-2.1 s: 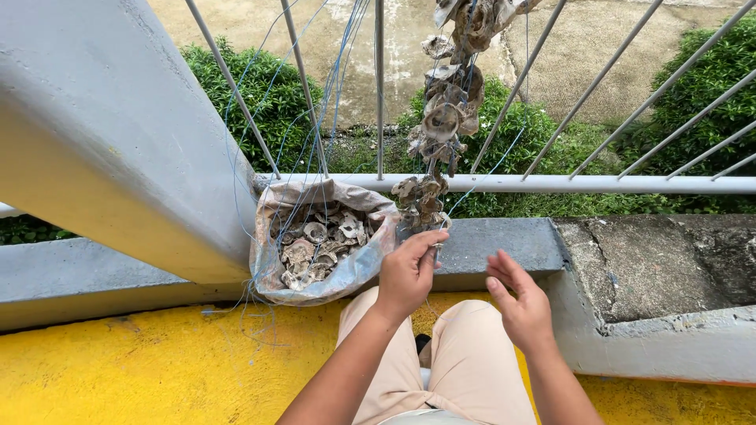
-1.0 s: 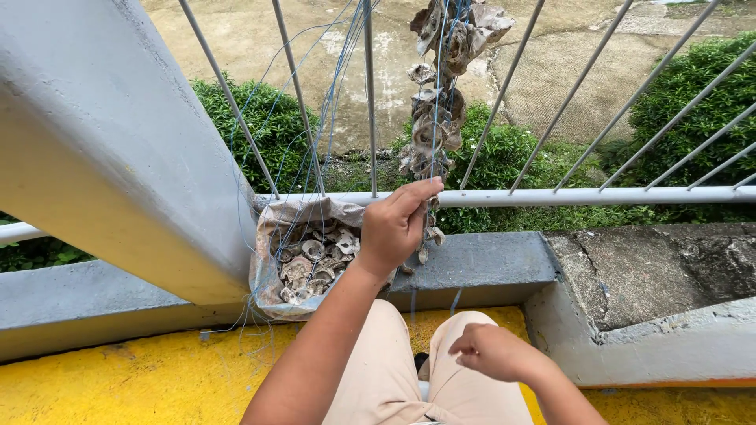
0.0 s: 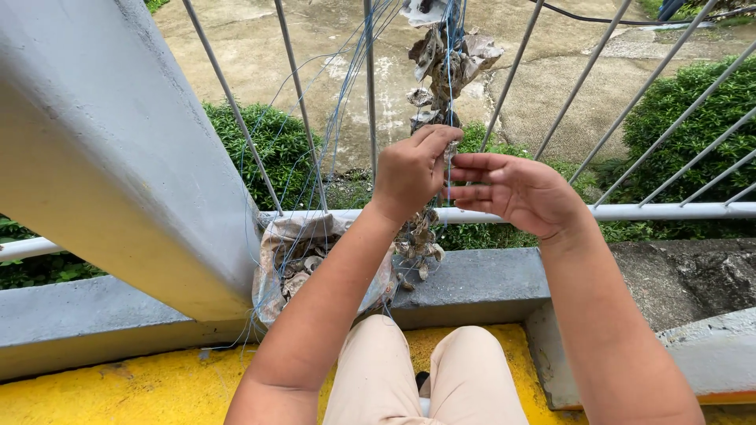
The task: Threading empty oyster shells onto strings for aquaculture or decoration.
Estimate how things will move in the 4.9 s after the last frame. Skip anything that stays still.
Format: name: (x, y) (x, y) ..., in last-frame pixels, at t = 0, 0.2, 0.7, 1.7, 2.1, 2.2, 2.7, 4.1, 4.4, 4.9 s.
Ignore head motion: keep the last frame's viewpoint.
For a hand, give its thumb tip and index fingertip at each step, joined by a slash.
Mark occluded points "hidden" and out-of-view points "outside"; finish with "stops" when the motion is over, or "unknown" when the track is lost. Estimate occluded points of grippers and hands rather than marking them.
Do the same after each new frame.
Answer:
blue nylon string: (449, 177) (457, 179) (446, 137) (460, 21) (456, 37) (455, 35) (455, 30) (468, 172) (469, 177) (465, 198)
gray-brown oyster shell: (450, 153) (453, 144) (442, 68) (450, 60) (451, 65) (451, 68) (450, 60) (454, 75) (454, 70) (451, 76)
left hand: (441, 148)/(459, 132) (442, 146)/(459, 130) (435, 61)/(444, 49) (449, 23)/(461, 41) (450, 22)/(448, 42) (448, 22)/(443, 37) (450, 18)/(452, 33) (456, 34)/(456, 45) (455, 31)/(457, 45) (453, 40)/(456, 53)
right hand: (490, 180)/(454, 158) (457, 154)/(447, 155) (453, 164)/(449, 160) outside/(461, 2) (462, 8)/(462, 9) (462, 10)/(462, 12) (465, 16)/(458, 23) (476, 245)/(473, 238) (480, 294)/(472, 275) (489, 330)/(469, 338)

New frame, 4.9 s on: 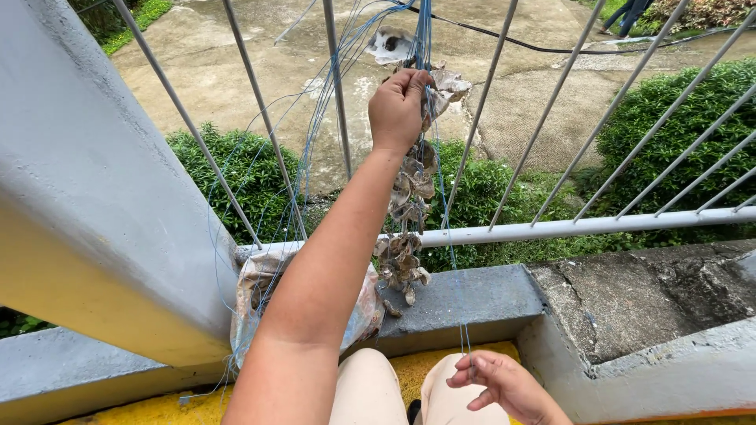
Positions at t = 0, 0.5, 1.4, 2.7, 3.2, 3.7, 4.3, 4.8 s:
blue nylon string: (448, 224) (452, 219) (533, 85) (430, 189) (408, 338) (436, 321) (430, 310) (422, 261)
gray-brown oyster shell: (429, 100) (418, 102) (421, 100) (413, 100) stops
cupped pale oyster shell: hidden hidden hidden hidden hidden hidden (343, 246) (401, 239)
left hand: (426, 71)/(430, 82) (411, 68)/(415, 75) (421, 71)/(423, 82) (400, 74)/(396, 80) (322, 282)/(319, 279) (302, 319)/(302, 318) (324, 245)/(336, 236) (403, 225)/(403, 206)
right hand: (480, 357)/(460, 365) (519, 411)/(501, 389) (416, 131)/(427, 147) (590, 383)/(579, 371) (528, 309)/(545, 286) (507, 304)/(530, 279) (480, 280)/(467, 266) (431, 269)/(420, 262)

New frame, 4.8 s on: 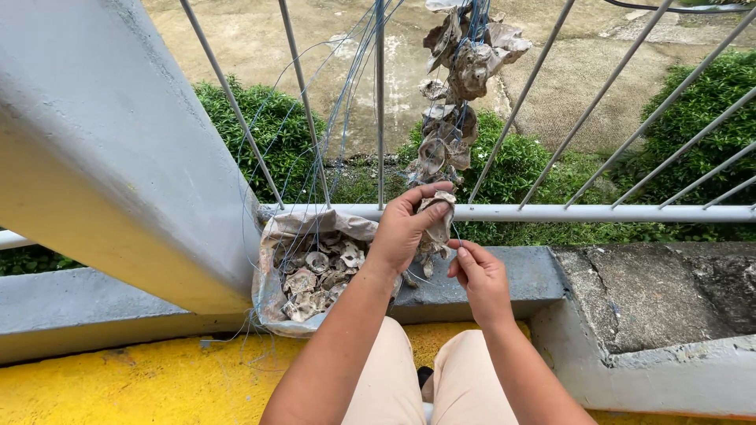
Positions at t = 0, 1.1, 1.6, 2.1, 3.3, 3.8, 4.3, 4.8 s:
blue nylon string: (454, 242) (454, 216) (454, 197) (448, 210) (437, 215) (428, 291) (469, 228) (439, 275)
cupped pale oyster shell: (438, 217) (436, 206) (415, 194) (420, 198) (425, 226) (405, 214) (422, 224) (430, 209)
left hand: (442, 204)/(443, 183) (423, 190)/(429, 192) (405, 186)/(418, 177) (407, 190)/(423, 185) (439, 224)/(424, 211) (399, 212)/(394, 190) (437, 228)/(453, 204) (430, 210)/(437, 183)
right hand: (463, 251)/(451, 243) (466, 232)/(467, 208) (467, 210)/(463, 201) (460, 213)/(458, 207) (445, 220)/(443, 210) (506, 309)/(496, 315) (500, 242)/(493, 225) (452, 320)/(441, 310)

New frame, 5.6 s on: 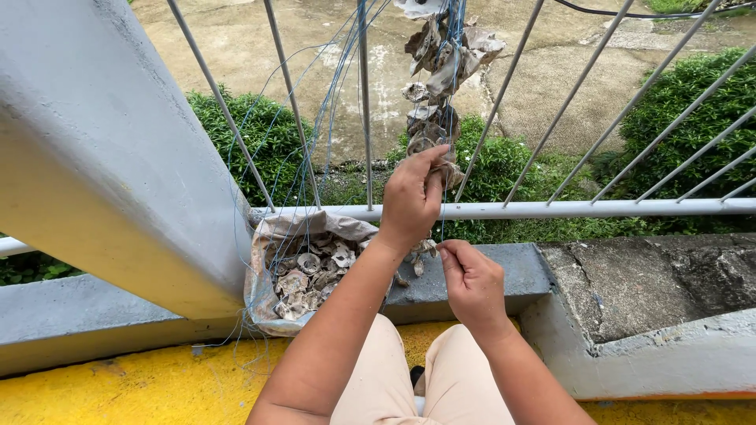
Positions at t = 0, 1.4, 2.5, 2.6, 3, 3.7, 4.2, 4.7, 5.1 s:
blue nylon string: (443, 224) (452, 131) (456, 163) (464, 151) (438, 243) (443, 210) (448, 188) (460, 197) (476, 196)
cupped pale oyster shell: (444, 172) (449, 181) (439, 169) (443, 170) (435, 146) (445, 161) (452, 179) (461, 178) (461, 184)
left hand: (436, 173)/(444, 150) (450, 147)/(448, 163) (434, 142)/(433, 151) (438, 144)/(436, 149) (426, 126)/(428, 134) (442, 139)/(439, 145) (448, 154)/(447, 156) (459, 162)/(458, 160) (456, 182)/(465, 161)
right hand: (444, 250)/(441, 246) (452, 116)/(444, 116) (471, 159)/(465, 151) (475, 183)/(469, 179) (437, 337)/(423, 327) (465, 157)/(460, 173) (449, 207)/(450, 205) (500, 200)/(488, 207) (511, 201)/(501, 211)

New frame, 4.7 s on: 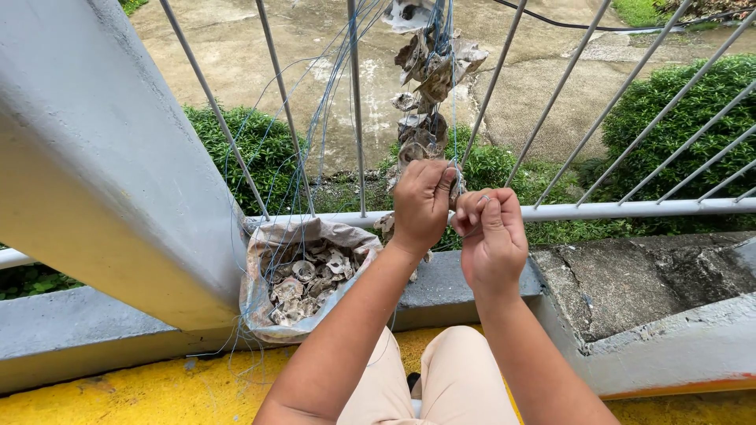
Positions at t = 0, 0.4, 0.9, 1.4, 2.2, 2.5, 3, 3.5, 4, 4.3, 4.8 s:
blue nylon string: (455, 201) (470, 200) (454, 213) (444, 219) (424, 283) (458, 245) (475, 245) (442, 277) (444, 276) (467, 230) (449, 232)
cupped pale oyster shell: (455, 184) (458, 189) (464, 190) (453, 197) (389, 162) stops
round beige oyster shell: hidden hidden hidden hidden hidden hidden hidden hidden hidden (357, 247) (416, 237)
left hand: (452, 168)/(452, 166) (450, 187)/(458, 168) (449, 180)/(452, 170) (445, 175)/(446, 182) (392, 241)/(386, 256) (385, 238)/(380, 254) (349, 238)/(357, 244) (324, 287)/(321, 283) (307, 272)/(307, 267) (348, 244)/(350, 237) (411, 235)/(406, 202)
right hand: (493, 203)/(481, 210) (503, 203)/(494, 213) (472, 234)/(466, 241) (451, 235)/(448, 243) (455, 295)/(446, 285) (554, 237)/(542, 233) (570, 233)/(549, 226) (478, 263)/(463, 261) (481, 268)/(473, 255) (479, 243)/(471, 234) (464, 241)/(456, 241)

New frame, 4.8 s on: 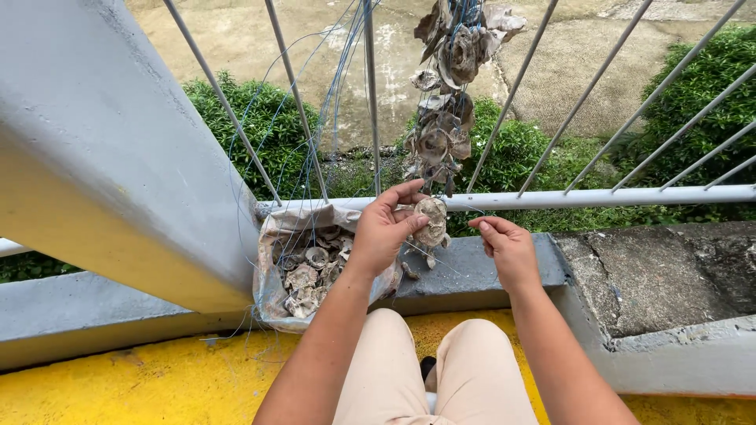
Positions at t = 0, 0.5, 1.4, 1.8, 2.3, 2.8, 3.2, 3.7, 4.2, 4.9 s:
blue nylon string: (465, 215) (466, 233) (466, 236) (465, 240) (464, 225) (456, 224) (429, 234) (467, 263) (435, 243) (438, 267)
round beige oyster shell: (429, 221) (452, 229) (451, 230) (453, 230) (447, 223) (439, 228) (431, 237) (386, 230) (425, 238) (426, 237)
left hand: (424, 218)/(419, 182) (444, 227)/(443, 184) (444, 226)/(442, 187) (446, 227)/(446, 190) (441, 220)/(440, 196) (436, 227)/(434, 204) (430, 236)/(436, 221) (385, 226)/(384, 217) (414, 232)/(421, 221) (416, 237)/(404, 200)
right hand: (481, 225)/(472, 224) (469, 234)/(460, 235) (466, 236)/(458, 238) (461, 236)/(453, 237) (458, 224)/(450, 208) (455, 227)/(458, 204) (433, 245)/(431, 235) (586, 274)/(574, 278) (444, 256)/(443, 240) (447, 284)/(450, 258)

